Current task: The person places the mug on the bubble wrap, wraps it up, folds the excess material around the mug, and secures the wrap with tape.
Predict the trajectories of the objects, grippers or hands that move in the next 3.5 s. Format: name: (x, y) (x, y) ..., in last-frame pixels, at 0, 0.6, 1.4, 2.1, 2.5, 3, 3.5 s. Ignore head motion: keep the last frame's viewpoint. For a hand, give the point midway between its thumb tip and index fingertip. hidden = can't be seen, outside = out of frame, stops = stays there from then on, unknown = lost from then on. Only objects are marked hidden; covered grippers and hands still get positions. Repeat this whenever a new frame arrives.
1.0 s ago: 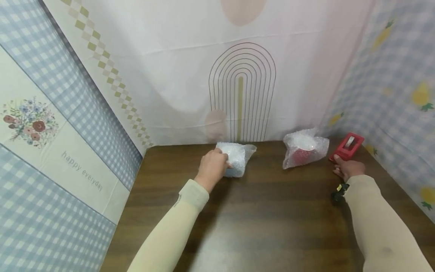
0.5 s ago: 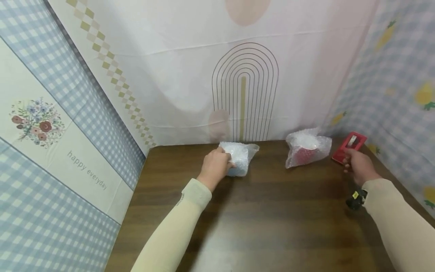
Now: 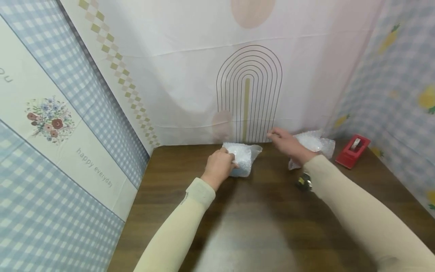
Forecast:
strip of clear tape: (268, 135) (232, 143) (231, 146) (239, 152) (242, 157) (243, 159) (244, 160)
right hand: (270, 136) (235, 147) (237, 149) (243, 144) (249, 156) (250, 161) (249, 163)

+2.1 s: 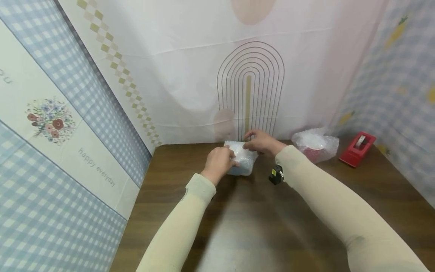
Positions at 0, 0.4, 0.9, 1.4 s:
strip of clear tape: (241, 150) (244, 155) (246, 157) (247, 158)
right hand: (245, 142) (251, 154) (252, 159) (252, 161)

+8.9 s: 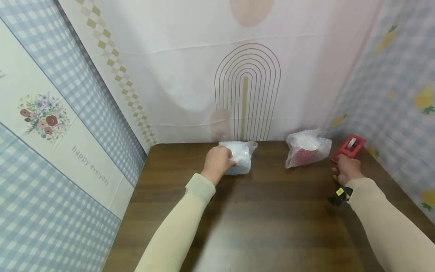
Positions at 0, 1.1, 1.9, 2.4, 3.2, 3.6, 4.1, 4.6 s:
strip of clear tape: hidden (232, 142) (233, 144) (234, 144) (241, 153) (242, 156) (242, 158) (246, 159)
left hand: (236, 163) (233, 155) stops
right hand: (341, 157) (236, 142) (238, 146) (237, 146) (248, 151) (248, 157) (248, 159) (253, 161)

